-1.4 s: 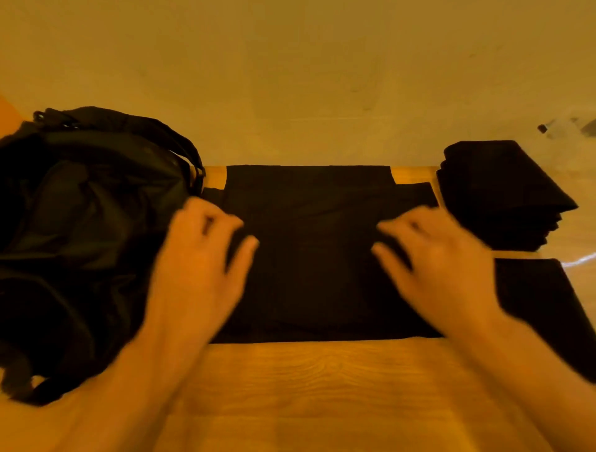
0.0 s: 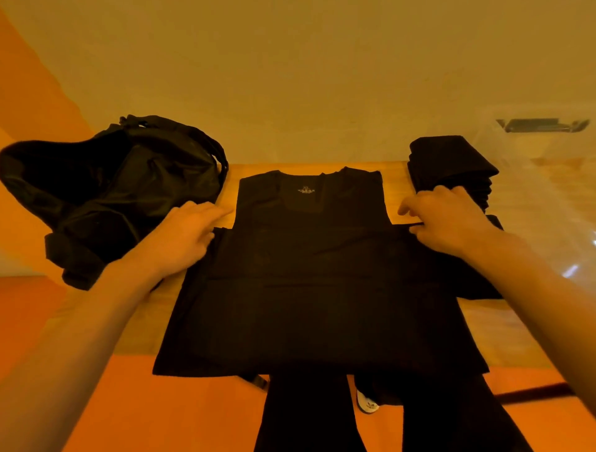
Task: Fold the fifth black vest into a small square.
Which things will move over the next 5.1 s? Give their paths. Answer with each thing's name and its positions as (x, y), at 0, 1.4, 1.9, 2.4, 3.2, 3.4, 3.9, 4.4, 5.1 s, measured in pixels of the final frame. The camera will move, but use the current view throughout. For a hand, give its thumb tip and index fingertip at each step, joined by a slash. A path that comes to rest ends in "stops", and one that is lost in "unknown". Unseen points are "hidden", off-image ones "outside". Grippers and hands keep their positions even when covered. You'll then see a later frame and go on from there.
black vest: (317, 275) (328, 284) (326, 283) (320, 278) (315, 263) (313, 260) (312, 266) stops
left hand: (210, 235)/(230, 207) (222, 240)/(223, 240) (208, 218)/(204, 218) (203, 219)/(195, 219) (195, 190)/(189, 186) (194, 183)/(188, 182) (259, 214)/(249, 197) (273, 254)/(246, 219) (265, 304)/(226, 264)
right hand: (409, 227)/(397, 210) (411, 219)/(413, 220) (419, 219)/(423, 222) (423, 210)/(424, 210) (422, 182)/(425, 184) (418, 181)/(422, 181) (361, 220)/(364, 196) (356, 244)/(370, 212) (214, 234)/(210, 209)

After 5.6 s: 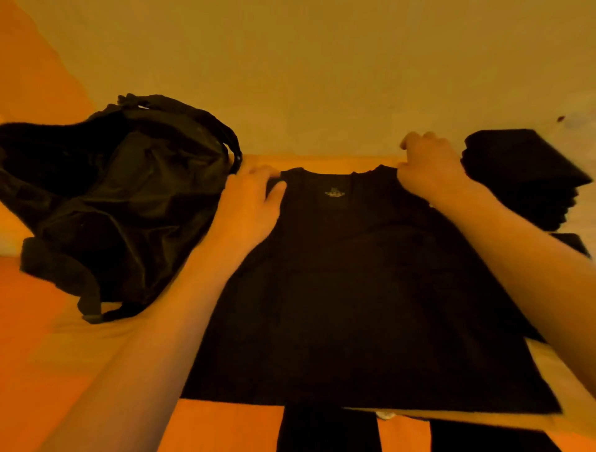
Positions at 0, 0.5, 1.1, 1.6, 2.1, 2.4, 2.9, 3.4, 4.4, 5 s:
black vest: (354, 289) (343, 283) (345, 279) (345, 279) (345, 279) (345, 279) (345, 279) (345, 279) (345, 279) (350, 285)
left hand: (280, 181)/(277, 173) (281, 166)/(277, 165) (325, 195)/(296, 168) (327, 190)/(291, 160) (327, 189)/(295, 161) (326, 190)/(294, 163) (296, 265)/(262, 220) (299, 262)/(265, 217) (265, 330)/(229, 283) (289, 185)/(288, 177)
right hand: (410, 166)/(411, 152) (427, 178)/(430, 180) (374, 181)/(395, 163) (370, 180)/(389, 159) (373, 178)/(390, 157) (372, 180)/(390, 160) (408, 244)/(441, 211) (390, 230)/(420, 197) (363, 257)/(371, 219) (394, 158)/(400, 156)

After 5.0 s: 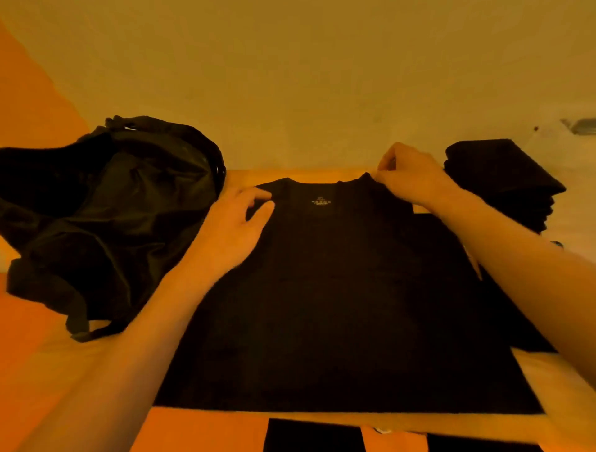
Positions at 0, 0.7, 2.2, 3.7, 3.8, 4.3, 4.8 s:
left hand: (271, 201)/(270, 193) (277, 191)/(267, 185) (261, 211)/(262, 211) (294, 241)/(276, 202) (295, 242)/(276, 203) (274, 288)/(248, 235) (258, 375)/(232, 318)
right hand: (375, 171)/(381, 169) (382, 180)/(387, 178) (409, 197)/(411, 194) (359, 231)/(375, 196) (359, 231)/(375, 197) (419, 281)/(423, 230) (435, 377)/(437, 303)

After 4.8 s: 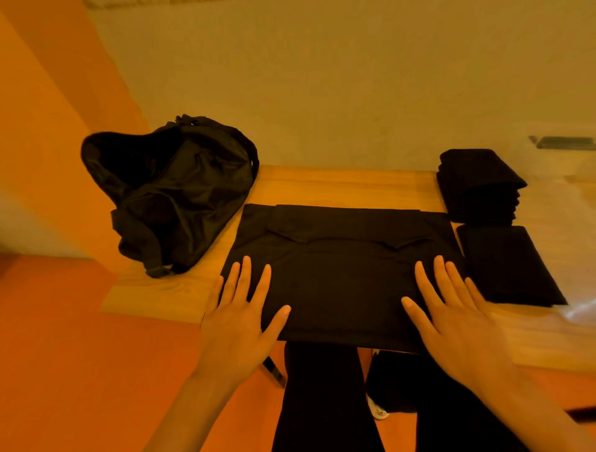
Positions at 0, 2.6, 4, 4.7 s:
black vest: (345, 275) (344, 272) (336, 264) (336, 264)
left hand: (285, 303)/(265, 268) (189, 301)/(193, 288) (306, 227)/(292, 206) (296, 248)/(269, 215)
right hand: (416, 300)/(424, 262) (506, 308)/(496, 296) (389, 235)/(391, 214) (388, 255)/(406, 227)

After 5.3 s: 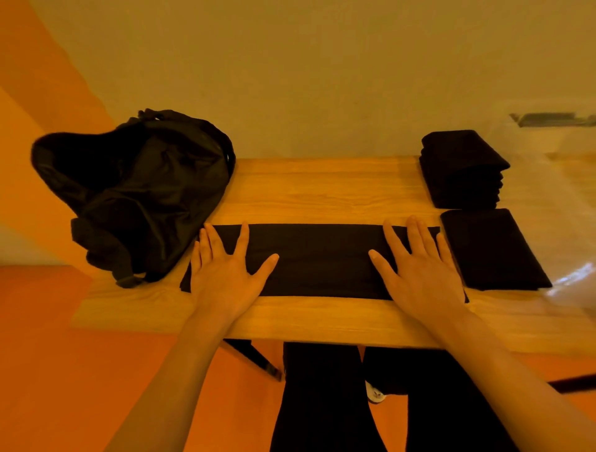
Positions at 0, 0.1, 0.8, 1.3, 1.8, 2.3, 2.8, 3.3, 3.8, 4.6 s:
black vest: (322, 260) (322, 260) (322, 260) (322, 260) (322, 260) (318, 265) (327, 262) (336, 254) (349, 251) (355, 242)
left hand: (274, 254)/(242, 219) (275, 258)/(240, 223) (313, 254)/(282, 224) (267, 260)/(232, 229) (254, 254)/(232, 227) (271, 256)/(233, 232) (302, 225)/(262, 207) (329, 210)/(302, 182) (352, 192)/(329, 171) (382, 210)/(378, 175)
right hand: (376, 251)/(390, 218) (376, 252)/(389, 218) (322, 260)/(330, 222) (380, 251)/(387, 218) (378, 241)/(388, 211) (373, 267)/(367, 229) (370, 297)/(347, 252) (358, 302)/(358, 250) (371, 327)/(349, 266) (349, 289)/(355, 247)

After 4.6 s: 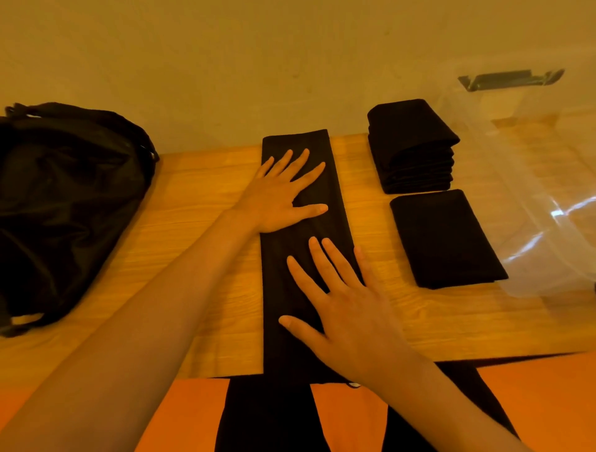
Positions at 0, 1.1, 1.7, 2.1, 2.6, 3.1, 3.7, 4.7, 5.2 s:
black vest: (303, 242) (311, 267) (308, 272) (302, 302) (309, 234) (307, 228) stops
left hand: (326, 204)/(322, 162) (265, 376)/(288, 356) (266, 380)/(285, 362) (256, 391)/(269, 360) (270, 234)/(271, 249) (271, 225)/(268, 240) (272, 227)/(264, 240) (291, 258)/(257, 212) (299, 276)/(272, 222)
right hand: (283, 312)/(293, 255) (377, 373)/(359, 340) (378, 377)/(360, 348) (395, 378)/(375, 345) (348, 221)/(353, 241) (343, 218)/(352, 240) (339, 220)/(355, 241) (329, 240)/(337, 200) (324, 264)/(335, 217)

